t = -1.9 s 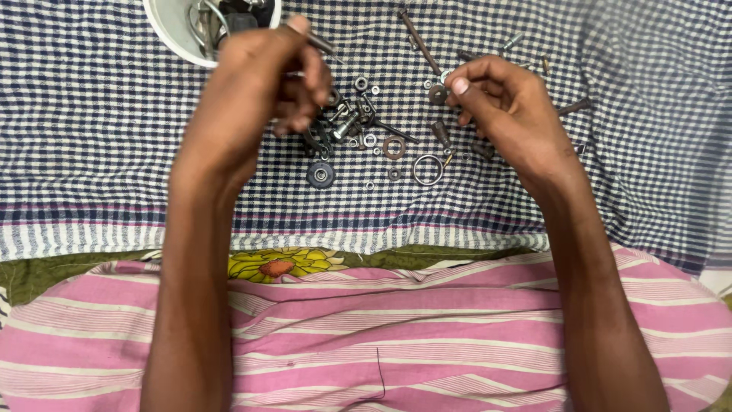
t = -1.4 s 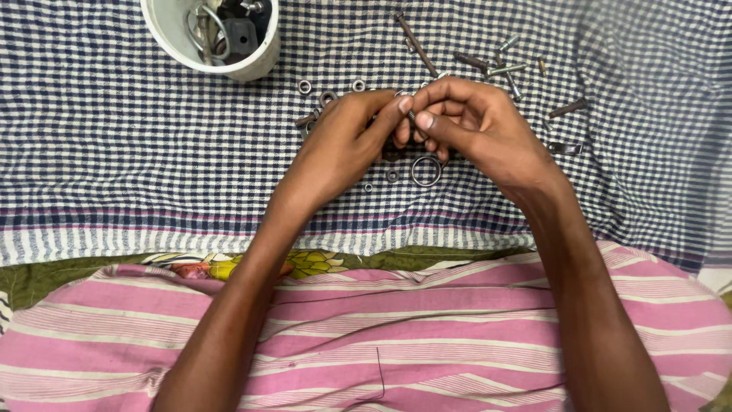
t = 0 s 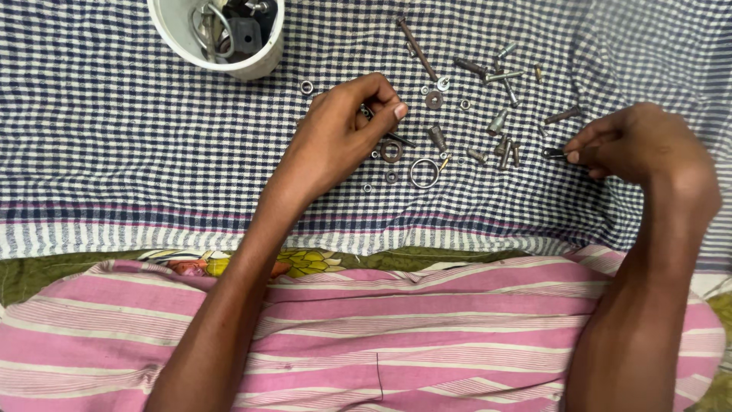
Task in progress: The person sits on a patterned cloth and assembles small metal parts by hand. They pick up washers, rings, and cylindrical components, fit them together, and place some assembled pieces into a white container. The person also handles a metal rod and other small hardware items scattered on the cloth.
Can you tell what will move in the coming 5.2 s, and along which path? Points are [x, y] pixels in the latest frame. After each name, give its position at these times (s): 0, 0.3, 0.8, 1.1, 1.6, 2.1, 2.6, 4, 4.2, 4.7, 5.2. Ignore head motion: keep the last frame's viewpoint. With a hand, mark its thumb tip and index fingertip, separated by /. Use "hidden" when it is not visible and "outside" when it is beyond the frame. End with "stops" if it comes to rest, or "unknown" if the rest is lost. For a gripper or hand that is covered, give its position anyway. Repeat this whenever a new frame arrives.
bolt with black fitting: [557, 153] [555, 149] [472, 104] [440, 94] [402, 79] [330, 20] hidden hidden hidden hidden hidden
left hand: [404, 109]/[393, 122] [404, 109]/[393, 121] [412, 116]/[404, 127] [422, 131]/[427, 131] [408, 102]/[409, 106] [291, 36]/[303, 25] outside [332, 102]/[335, 86] [339, 107]/[346, 89] [349, 100]/[352, 92] [399, 104]/[387, 84]
right hand: [580, 154]/[573, 152] [576, 139]/[567, 139] [494, 115]/[498, 96] [446, 102]/[452, 83] [411, 120]/[408, 90] [419, 103]/[412, 92] [464, 74]/[457, 61] [420, 110]/[416, 101] [414, 114]/[412, 103] [416, 114]/[413, 105] [407, 115]/[403, 90]

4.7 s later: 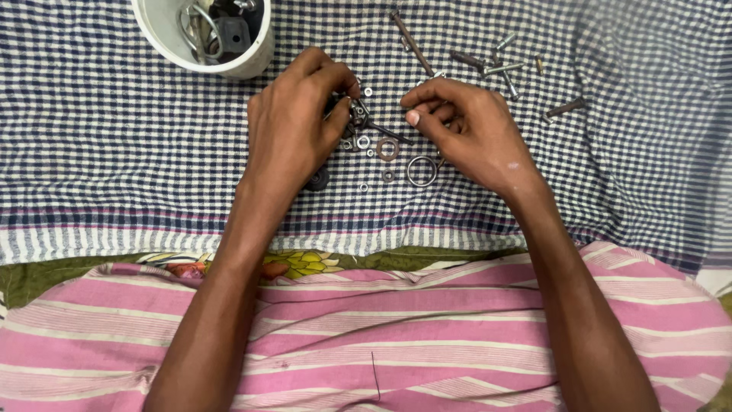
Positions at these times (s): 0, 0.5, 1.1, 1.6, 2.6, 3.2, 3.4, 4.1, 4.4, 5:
silver loop clamp: [312, 136] [312, 136] [312, 136] [322, 137] [350, 176] [354, 186] [366, 171] [384, 103] stops
small silver screw: hidden [395, 104] [423, 94] [420, 92] [404, 118] [399, 129] [400, 129] [397, 129] [394, 123] [393, 122]
left hand: [343, 104]/[346, 95] [392, 107]/[380, 88] [283, 124]/[294, 99] [327, 151]/[315, 117] [335, 161]/[349, 149] [352, 173]/[357, 165] [355, 147]/[365, 146] [363, 86]/[362, 76] [367, 89]/[367, 80] [368, 90]/[368, 82]
right hand: [410, 117]/[407, 108] [400, 118]/[395, 93] [417, 100]/[420, 85] [417, 108]/[426, 80] [405, 130]/[402, 111] [399, 141]/[397, 123] [401, 141]/[396, 122] [401, 140]/[396, 121] [400, 136]/[406, 113] [400, 133]/[401, 117]

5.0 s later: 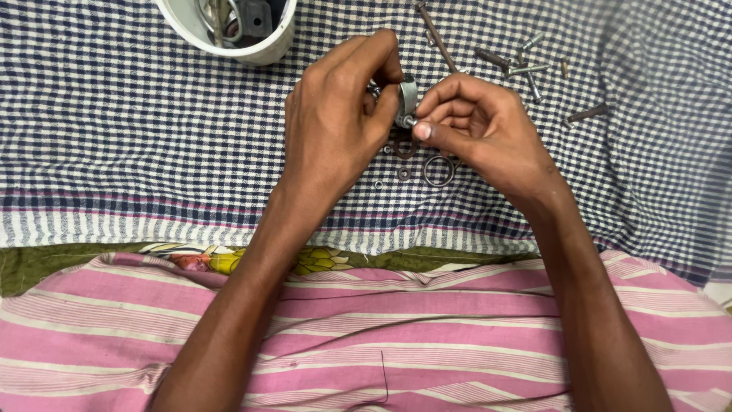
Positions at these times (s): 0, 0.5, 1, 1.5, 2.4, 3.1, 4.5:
silver loop clamp: [407, 100] [410, 94] [410, 91] [422, 87] [376, 67] [364, 60] [395, 80]
large rusty washer: [405, 148] [405, 148] [405, 148] [405, 148] [405, 148] [405, 148] [446, 94]
small silver screw: [409, 120] [418, 113] [418, 113] [426, 109] [399, 75] [386, 72] [417, 93]
left hand: [387, 86]/[388, 79] [387, 78]/[384, 81] [384, 77]/[376, 82] [408, 79]/[406, 62] [402, 90]/[397, 63] [392, 82]/[388, 56] [409, 107]/[409, 76]
right hand: [416, 132]/[418, 116] [424, 121]/[421, 120] [427, 117]/[421, 125] [434, 105]/[424, 91] [432, 112]/[430, 105] [407, 137]/[401, 129] [443, 93]/[431, 71]

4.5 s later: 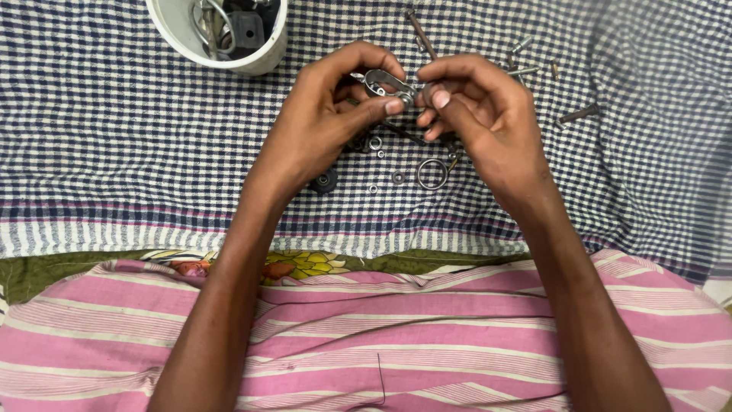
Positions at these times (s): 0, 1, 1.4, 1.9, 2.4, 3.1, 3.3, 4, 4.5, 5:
silver loop clamp: [387, 84] [407, 98] [403, 94] [400, 92] [404, 94] [400, 96] [395, 94] [409, 99] [413, 104] [411, 118]
large rusty washer: [435, 96] [445, 97] [444, 99] [443, 100] [441, 101] [441, 100] [443, 83] [428, 87] [431, 90] [433, 95]
small silver screw: [408, 96] [414, 85] [409, 77] [412, 82] [412, 87] [409, 87] [405, 81] [413, 84] [422, 85] [426, 91]
left hand: [401, 110]/[400, 80] [409, 95]/[402, 95] [395, 82]/[397, 88] [398, 89]/[398, 63] [395, 91]/[410, 65] [398, 89]/[408, 69] [396, 86]/[405, 66] [403, 91]/[406, 65] [408, 99]/[412, 59] [411, 88]/[431, 79]
right hand: [435, 96]/[422, 74] [424, 98]/[422, 77] [418, 98]/[417, 83] [419, 101]/[416, 84] [419, 106]/[419, 85] [419, 105]/[416, 86] [439, 83]/[432, 53] [442, 81]/[426, 71] [446, 85]/[422, 62] [445, 86]/[424, 70]

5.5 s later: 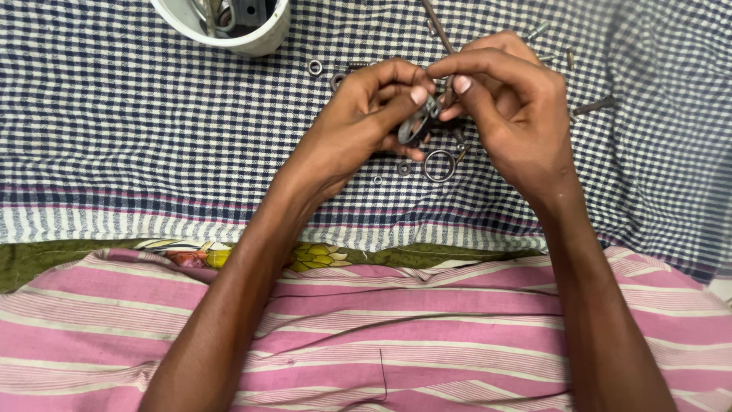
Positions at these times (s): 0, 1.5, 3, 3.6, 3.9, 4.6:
silver loop clamp: [416, 122] [422, 112] [420, 107] [414, 109] [419, 117] [428, 100]
large rusty washer: [448, 90] hidden [465, 67] [432, 90] [440, 91] [441, 71]
small silver screw: hidden [436, 82] hidden [421, 80] [427, 81] [439, 82]
left hand: [426, 92]/[436, 97] [425, 86]/[424, 74] [415, 84]/[428, 74] [408, 78]/[408, 60] [417, 84]/[414, 72] [423, 90]/[432, 66]
right hand: [463, 79]/[437, 68] [431, 96]/[419, 98] [478, 66]/[462, 46] [449, 87]/[442, 68] [446, 84]/[437, 71] [458, 69]/[453, 59]

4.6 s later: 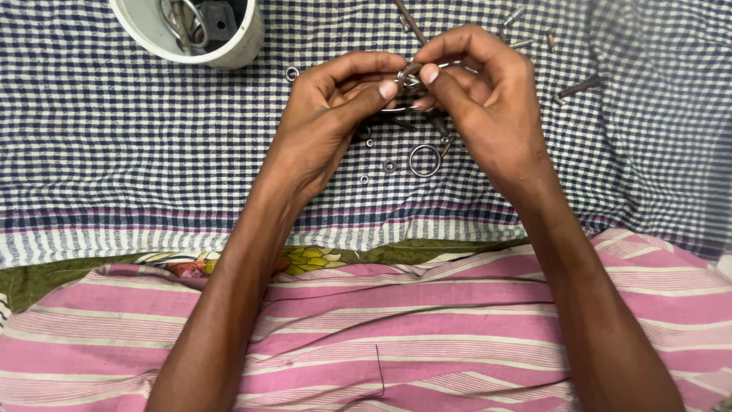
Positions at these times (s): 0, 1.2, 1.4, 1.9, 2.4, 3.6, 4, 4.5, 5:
silver loop clamp: [400, 101] [394, 102] [393, 103] [403, 95] [379, 113] [398, 77] [403, 80] [371, 48] [368, 79]
large rusty washer: [409, 72] [401, 80] [402, 78] [407, 73] [378, 106] [413, 67] [412, 71] [373, 37] [371, 73]
large thin metal ring: [424, 160] [424, 160] [424, 160] [424, 160] [424, 160] [424, 160] [424, 160] [424, 160] [407, 137]
left hand: [393, 91]/[402, 67] [385, 82]/[390, 59] [385, 83]/[389, 57] [393, 90]/[402, 69] [394, 109]/[404, 61] [408, 91]/[416, 57] [409, 88]/[419, 74] [374, 62]/[381, 31] [383, 87]/[375, 55]
right hand: [425, 69]/[420, 59] [419, 81]/[401, 63] [422, 86]/[415, 63] [432, 65]/[432, 48] [438, 64]/[433, 55] [446, 48]/[444, 38] [444, 50]/[444, 43] [427, 138]/[420, 126] [401, 165]/[407, 128]

